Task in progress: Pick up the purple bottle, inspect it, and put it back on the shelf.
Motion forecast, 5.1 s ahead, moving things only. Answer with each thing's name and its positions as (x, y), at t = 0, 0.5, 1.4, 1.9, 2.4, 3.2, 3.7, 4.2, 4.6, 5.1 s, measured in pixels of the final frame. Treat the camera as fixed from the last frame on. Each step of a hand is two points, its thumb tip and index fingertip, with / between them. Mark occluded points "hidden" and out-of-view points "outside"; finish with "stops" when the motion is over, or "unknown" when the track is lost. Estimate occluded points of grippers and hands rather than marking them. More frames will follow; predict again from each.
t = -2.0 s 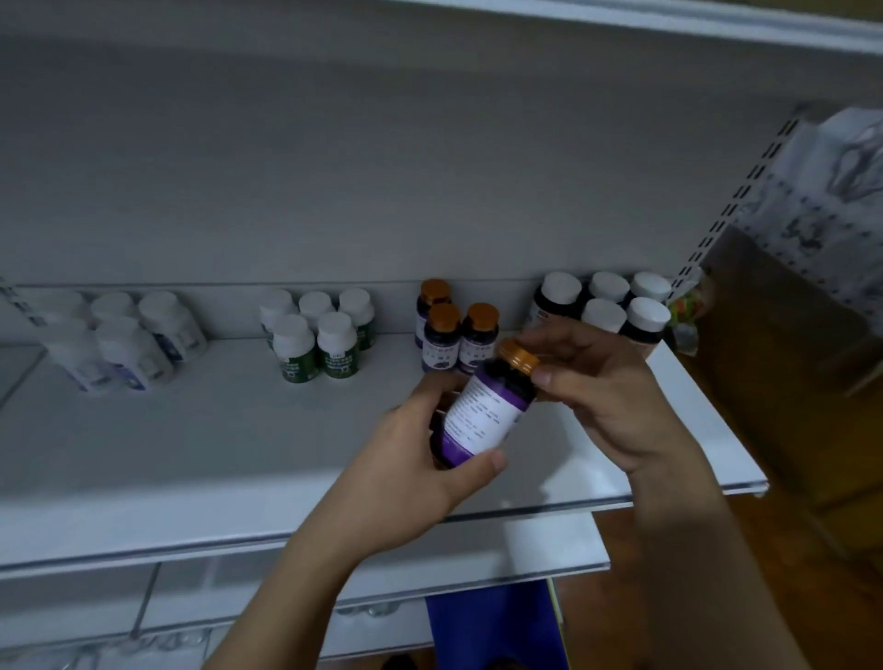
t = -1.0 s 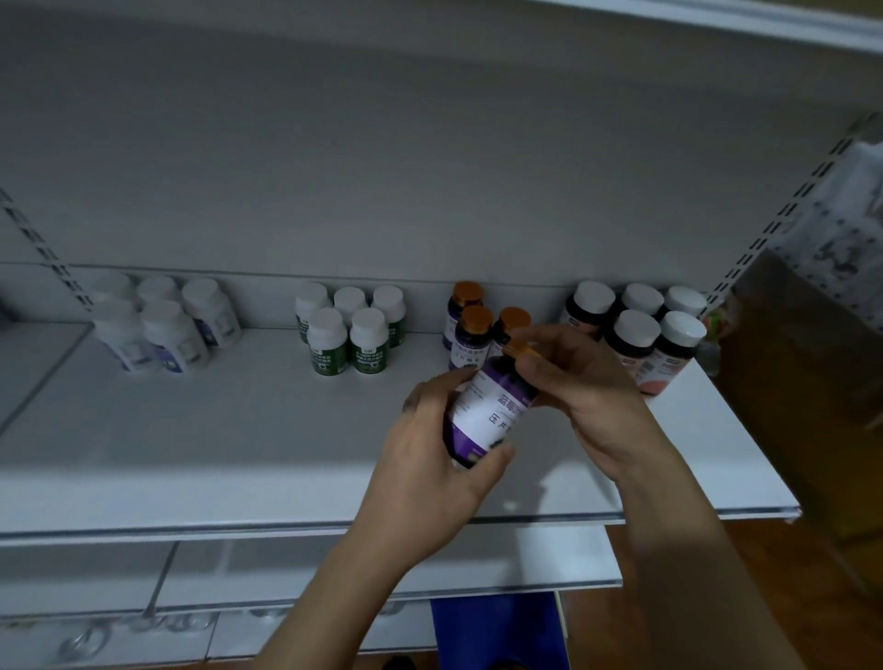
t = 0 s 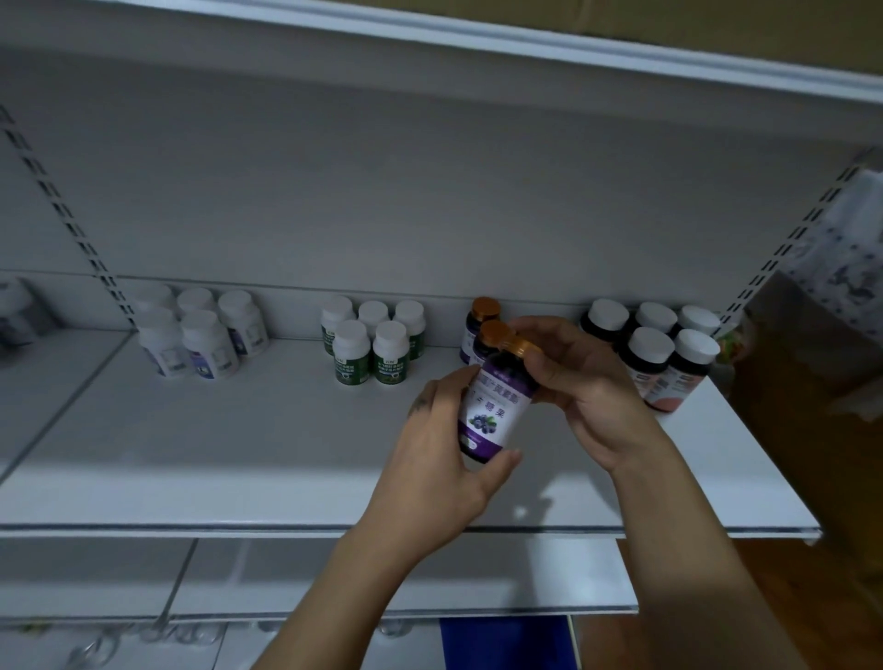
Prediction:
purple bottle with orange cap: (497, 402) (482, 392) (467, 387) (474, 382) (487, 400) (550, 413) (551, 398) (560, 280) (518, 316) (515, 318)
left hand: (521, 451)/(486, 365) (498, 433)/(476, 366) (486, 437)/(460, 382) (479, 425)/(473, 383) (505, 445)/(480, 403) (586, 460)/(543, 403) (574, 436)/(540, 387) (506, 357)/(475, 342) (478, 370)/(444, 353) (463, 379)/(438, 352)
right hand: (530, 351)/(508, 323) (492, 339)/(481, 336) (473, 335)/(470, 340) (498, 342)/(486, 321) (500, 361)/(490, 340) (565, 372)/(558, 356) (566, 374)/(565, 344) (570, 255)/(566, 252) (517, 310)/(524, 297) (511, 312)/(532, 316)

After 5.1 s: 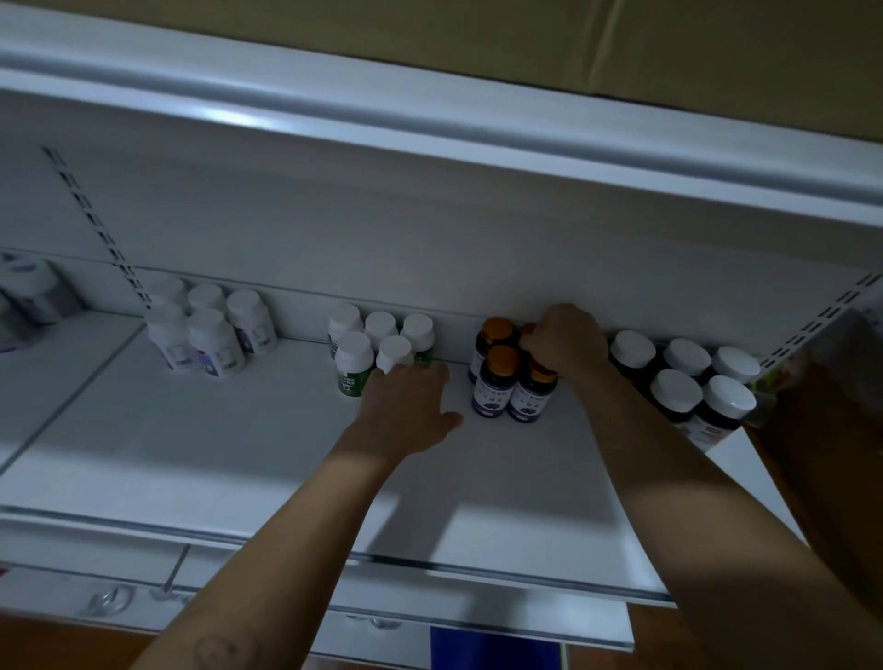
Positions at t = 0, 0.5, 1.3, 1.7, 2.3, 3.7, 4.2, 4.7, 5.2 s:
purple bottle with orange cap: (491, 344) (486, 350) (508, 344) (561, 415) (604, 502) (637, 499) (658, 518) (642, 492) (649, 486)
left hand: (463, 409)/(441, 375) (458, 393)/(435, 361) (482, 384)/(457, 335) (563, 462)/(541, 400) (607, 564)/(618, 534) (680, 580)/(643, 545) (715, 609)/(676, 536) (690, 571)/(651, 487) (684, 567)/(652, 481)
right hand: (525, 338)/(546, 346) (493, 321)/(513, 333) (533, 306)/(548, 278) (614, 396)/(617, 369) (690, 494)/(660, 439) (745, 482)/(706, 432) (794, 509)/(716, 443) (773, 479)/(715, 432) (797, 481)/(717, 427)

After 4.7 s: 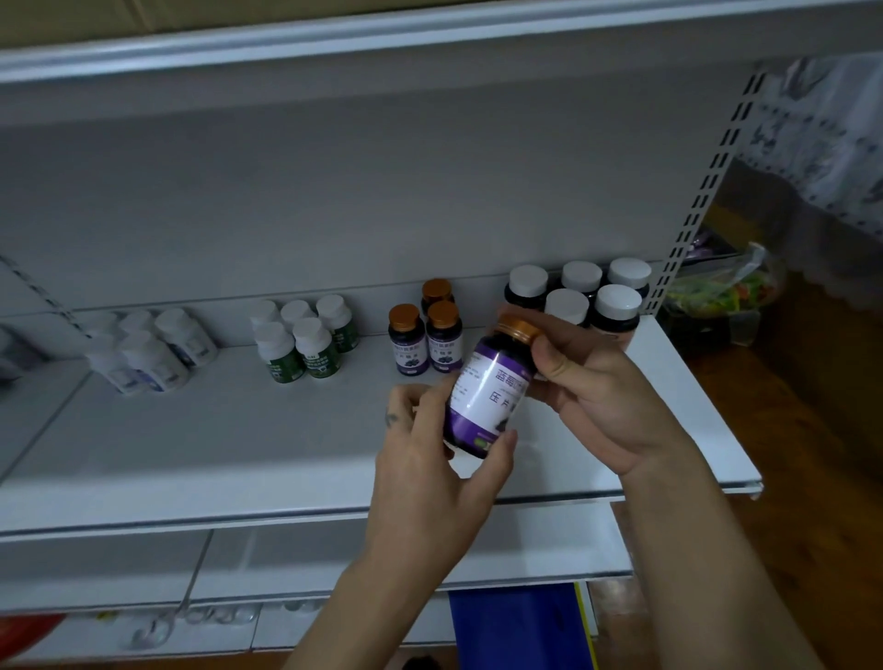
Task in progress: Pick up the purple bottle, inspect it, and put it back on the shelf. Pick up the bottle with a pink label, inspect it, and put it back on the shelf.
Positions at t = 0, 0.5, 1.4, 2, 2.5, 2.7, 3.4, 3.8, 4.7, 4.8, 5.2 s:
purple bottle with orange cap: (490, 390) (497, 382) (494, 376) (477, 383) (474, 380) (475, 375) (453, 396) (398, 315) (401, 315) (398, 308) (403, 302)
left hand: (515, 440)/(479, 378) (524, 443)/(480, 373) (525, 436)/(483, 378) (487, 409)/(472, 374) (502, 417)/(459, 388) (481, 402)/(474, 396) (474, 436)/(439, 395) (409, 364)/(367, 335) (364, 350)/(346, 340) (367, 354)/(348, 344) (435, 358)/(426, 344)
right hand: (539, 335)/(503, 312) (540, 327)/(508, 307) (533, 326)/(507, 303) (515, 345)/(487, 303) (523, 324)/(494, 313) (514, 346)/(486, 306) (471, 366)/(472, 331) (385, 275)/(394, 262) (391, 280)/(407, 291) (397, 282)/(408, 294) (467, 351)/(477, 337)

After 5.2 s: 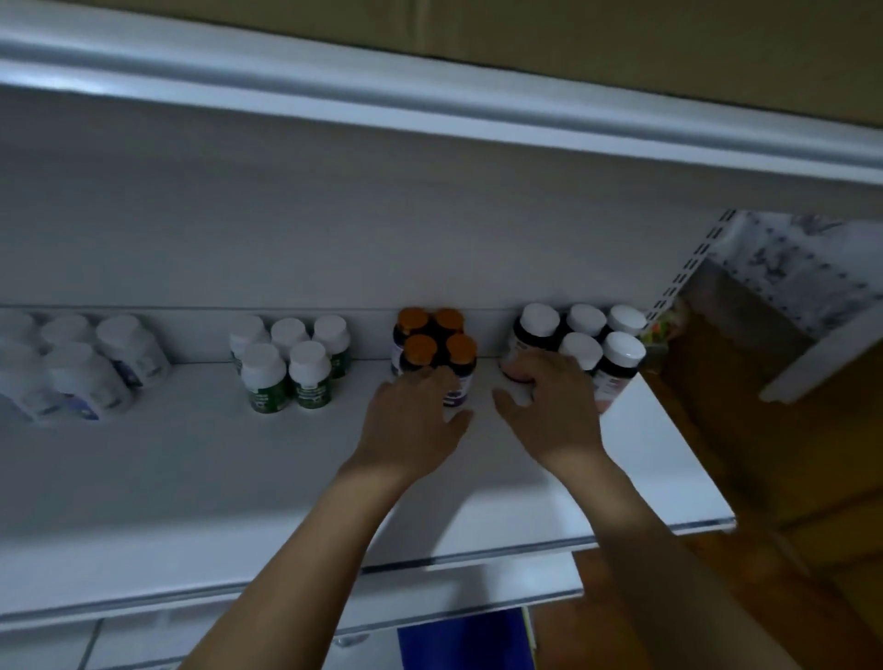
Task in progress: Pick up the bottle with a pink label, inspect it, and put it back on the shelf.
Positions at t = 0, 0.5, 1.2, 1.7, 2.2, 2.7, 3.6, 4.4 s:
pink-label bottle with white cap: (614, 367) (610, 373) (659, 428) (778, 474) (746, 470) (800, 482) (780, 460) (760, 461)
left hand: (469, 401)/(454, 383) (593, 398)/(572, 373) (677, 460)/(638, 411) (845, 537)/(788, 451) (766, 532)/(765, 452) (871, 565)/(815, 443) (855, 538)/(817, 440) (827, 552)/(819, 440)
right hand: (498, 394)/(506, 379) (632, 366)/(644, 347) (688, 404)/(700, 378) (875, 456)/(819, 406) (843, 421)/(775, 400) (837, 428)/(834, 405) (841, 415)/(829, 395) (819, 421)/(798, 395)

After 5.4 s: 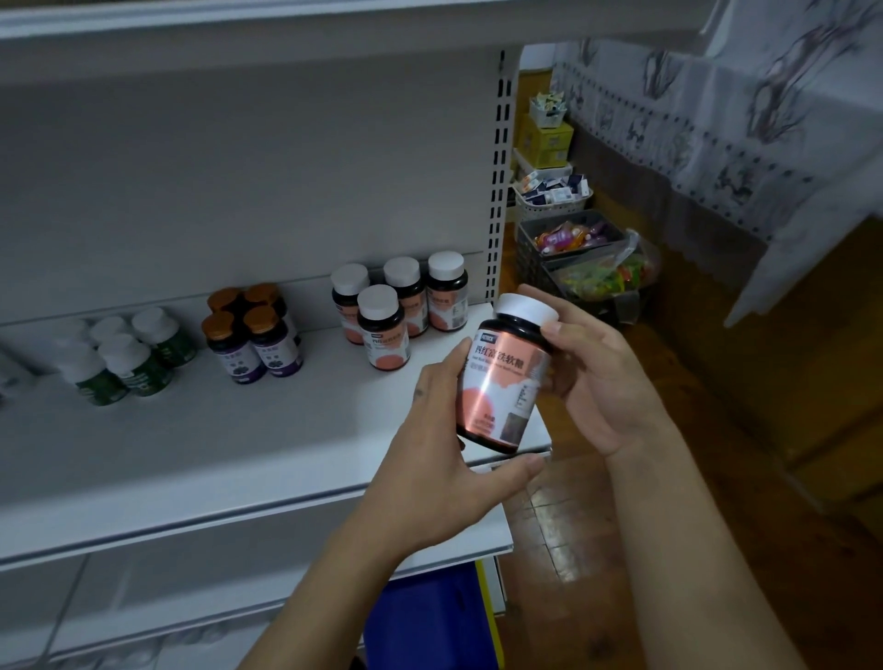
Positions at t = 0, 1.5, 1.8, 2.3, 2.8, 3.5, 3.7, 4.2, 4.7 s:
pink-label bottle with white cap: (504, 376) (485, 374) (487, 375) (494, 367) (486, 366) (475, 394) (474, 396) (444, 370) (429, 318)
left hand: (547, 463)/(489, 336) (511, 444)/(464, 345) (487, 412)/(461, 344) (518, 429)/(482, 365) (498, 407)/(473, 356) (507, 450)/(470, 370) (501, 443)/(463, 380) (441, 415)/(404, 366) (368, 400)/(345, 367)
right hand: (540, 324)/(519, 291) (518, 322)/(503, 308) (541, 311)/(504, 297) (526, 312)/(513, 305) (522, 312)/(504, 298) (476, 378)/(464, 325) (475, 347)/(471, 325) (437, 353)/(457, 325) (426, 301)/(438, 270)

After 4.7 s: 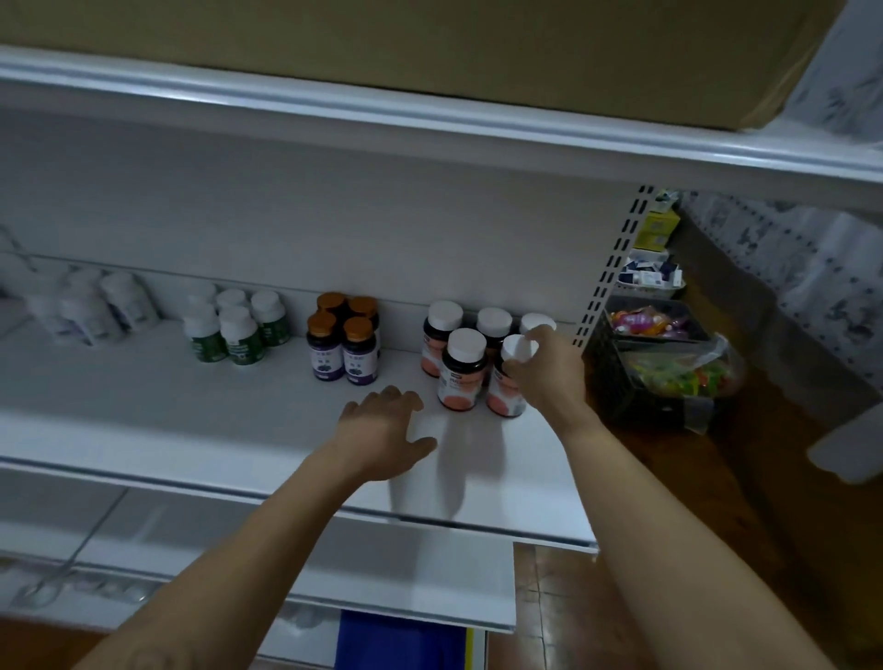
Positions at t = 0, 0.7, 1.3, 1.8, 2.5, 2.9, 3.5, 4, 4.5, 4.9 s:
pink-label bottle with white cap: (461, 370) (457, 373) (449, 410) (463, 424) (374, 429) (322, 451) (337, 434) (345, 417) (379, 420) (377, 428)
left hand: (435, 437)/(420, 397) (423, 420)/(408, 378) (457, 475)/(438, 392) (486, 500)/(443, 403) (393, 502)/(350, 391) (326, 533)/(293, 404) (349, 528)/(317, 388) (349, 487)/(322, 374) (374, 519)/(361, 382) (393, 515)/(363, 398)
right hand: (513, 359)/(531, 332) (447, 345)/(473, 318) (479, 380)/(484, 357) (507, 380)/(499, 356) (402, 383)/(403, 366) (356, 386)/(356, 374) (336, 371)/(361, 354) (374, 362)/(376, 346) (403, 360)/(404, 354) (401, 355)/(422, 355)

